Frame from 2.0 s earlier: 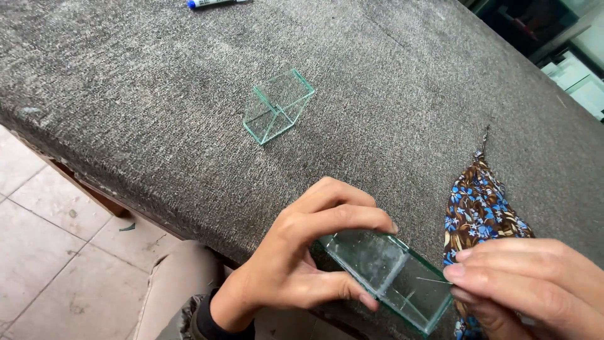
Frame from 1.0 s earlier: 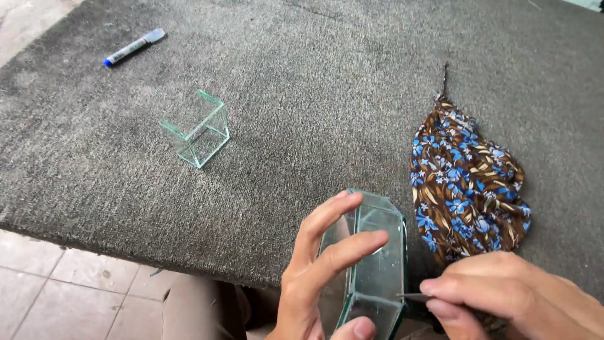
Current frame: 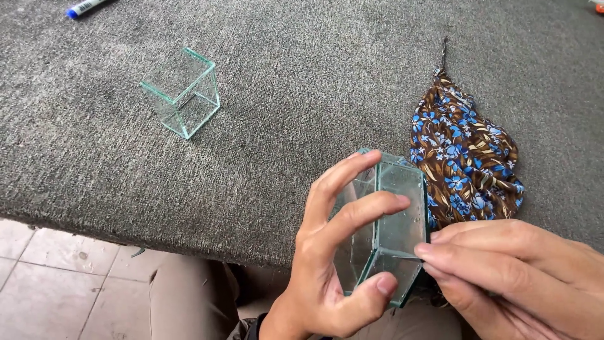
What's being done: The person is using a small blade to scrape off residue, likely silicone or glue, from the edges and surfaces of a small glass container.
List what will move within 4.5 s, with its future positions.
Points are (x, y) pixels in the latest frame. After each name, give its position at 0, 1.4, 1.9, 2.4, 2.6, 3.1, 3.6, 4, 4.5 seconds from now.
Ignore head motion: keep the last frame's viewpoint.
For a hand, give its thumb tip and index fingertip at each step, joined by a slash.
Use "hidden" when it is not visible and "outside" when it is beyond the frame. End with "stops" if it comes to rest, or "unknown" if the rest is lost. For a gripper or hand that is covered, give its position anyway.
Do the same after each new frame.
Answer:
large faceted glass container: (382, 227) (377, 231) (377, 232) (376, 230) (379, 231) (379, 233) (387, 227) (399, 227) (395, 220)
small metal blade: (408, 257) (410, 256) (409, 257) (403, 255) (405, 256) (417, 260) (449, 259) (451, 267) (451, 274)
left hand: (389, 277)/(401, 204) (385, 281)/(398, 207) (386, 280)/(397, 208) (384, 279)/(397, 209) (390, 280)/(401, 211) (391, 284)/(400, 209) (406, 252)/(403, 203) (403, 266)/(401, 195) (436, 267)/(412, 210)
right hand: (438, 261)/(426, 249) (442, 268)/(431, 252) (441, 269)/(426, 251) (434, 268)/(418, 248) (437, 263)/(419, 245) (449, 261)/(433, 247) (469, 253)/(461, 247) (471, 260)/(460, 251) (464, 271)/(461, 265)

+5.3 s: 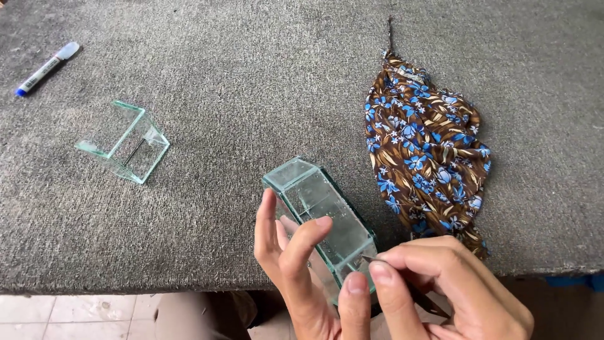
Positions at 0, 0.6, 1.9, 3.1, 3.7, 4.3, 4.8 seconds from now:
large faceted glass container: (321, 225) (328, 225) (324, 231) (328, 232) (333, 232) (336, 233) (344, 233)
small metal blade: (373, 261) (375, 258) (370, 260) (368, 264) (370, 266) (376, 261) (400, 250)
left hand: (354, 273)/(328, 226) (358, 276)/(328, 228) (334, 284)/(328, 227) (340, 287)/(326, 230) (342, 288)/(330, 232) (346, 289)/(327, 231) (363, 285)/(337, 225)
right hand: (386, 249)/(379, 259) (390, 247)/(382, 258) (385, 251)/(377, 263) (384, 255)/(378, 269) (385, 261)/(375, 271) (390, 254)/(383, 268) (415, 248)/(404, 260)

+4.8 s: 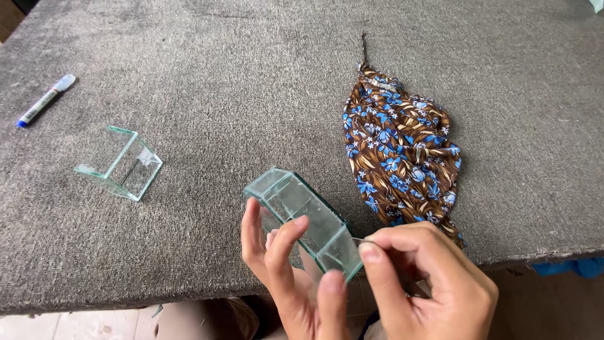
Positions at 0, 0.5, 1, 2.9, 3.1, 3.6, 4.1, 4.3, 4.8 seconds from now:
large faceted glass container: (302, 225) (306, 222) (306, 222) (306, 222) (306, 222) (277, 214) (263, 213) (258, 212) (254, 214)
small metal blade: (361, 240) (368, 292) (373, 296) hidden (366, 293) (334, 226) (297, 227) stops
left hand: (324, 270)/(304, 222) (303, 284)/(267, 235) (303, 283)/(285, 282) outside (340, 288)/(244, 271) (335, 250)/(307, 233) (327, 254)/(307, 241) (325, 254)/(308, 239) (317, 254)/(305, 237)
right hand: (373, 237)/(366, 249) (379, 286)/(366, 289) (385, 294)/(375, 289) (398, 305)/(391, 308) (380, 283)/(376, 294) (349, 220)/(347, 226) (307, 216)/(306, 224) (304, 212)/(303, 220) (305, 211)/(303, 219)

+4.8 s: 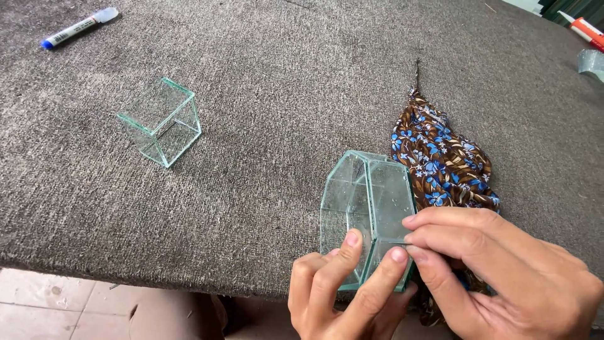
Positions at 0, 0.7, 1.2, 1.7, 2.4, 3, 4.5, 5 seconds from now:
small metal blade: (398, 244) (400, 245) (391, 245) (390, 243) (393, 243) (391, 243) (387, 251) (388, 250)
left hand: (407, 279)/(397, 256) (406, 277)/(399, 258) (404, 279)/(393, 258) (410, 287)/(372, 270) (410, 288)/(378, 263) (410, 286)/(378, 263) (407, 285)/(361, 271) (407, 285)/(359, 273)
right hand: (419, 230)/(408, 237) (419, 237)/(409, 240) (409, 239)/(402, 241) (413, 240)/(403, 243) (413, 240)/(404, 241) (409, 236)/(403, 241) (406, 244)/(399, 246) (407, 247)/(398, 247)

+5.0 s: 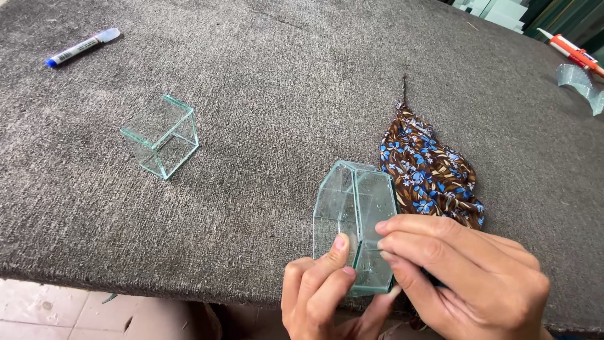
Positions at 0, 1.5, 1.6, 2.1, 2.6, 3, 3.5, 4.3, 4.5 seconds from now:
small metal blade: (374, 249) (370, 250) (373, 246) (370, 252) (366, 258) (367, 266) (368, 259) (366, 272) (369, 267)
right hand: (391, 246)/(383, 246) (387, 243)/(380, 244) (386, 240)/(381, 243) (384, 247)/(379, 249) (384, 250)/(376, 251) (383, 252)/(375, 254) (384, 250)/(377, 252) (382, 261)/(374, 262) (384, 261)/(375, 260)

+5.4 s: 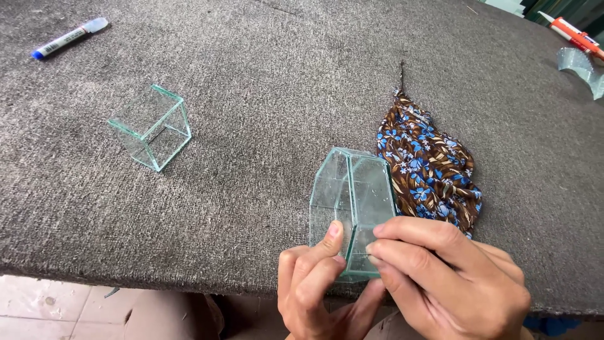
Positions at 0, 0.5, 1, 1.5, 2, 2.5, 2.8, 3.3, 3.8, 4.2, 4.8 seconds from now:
large faceted glass container: (352, 213) (354, 214) (357, 212) (356, 211) (364, 211) (368, 213) (370, 215) (369, 214) (368, 213) (361, 210) (359, 208)
small metal blade: (362, 254) (363, 262) (363, 268) (363, 267) (388, 251) (400, 257) (401, 257) (406, 254) (396, 247) (381, 227) (378, 236)
left hand: (382, 272)/(341, 265) (381, 264)/(334, 268) (384, 279)/(318, 260) (383, 279)/(319, 261) (384, 272)/(343, 221) (369, 215)/(376, 215) (288, 194)/(300, 229) (366, 188)/(355, 204) (360, 247)/(343, 196) (368, 260)/(351, 202) (368, 260)/(351, 203)
right hand: (381, 251)/(372, 249) (380, 262)/(371, 259) (379, 257)/(373, 257) (379, 260)/(372, 258) (407, 243)/(397, 247) (415, 249)/(404, 254) (419, 248)/(409, 256) (420, 247)/(411, 255) (413, 242)/(405, 244) (402, 226)/(392, 224) (397, 229)/(388, 230)

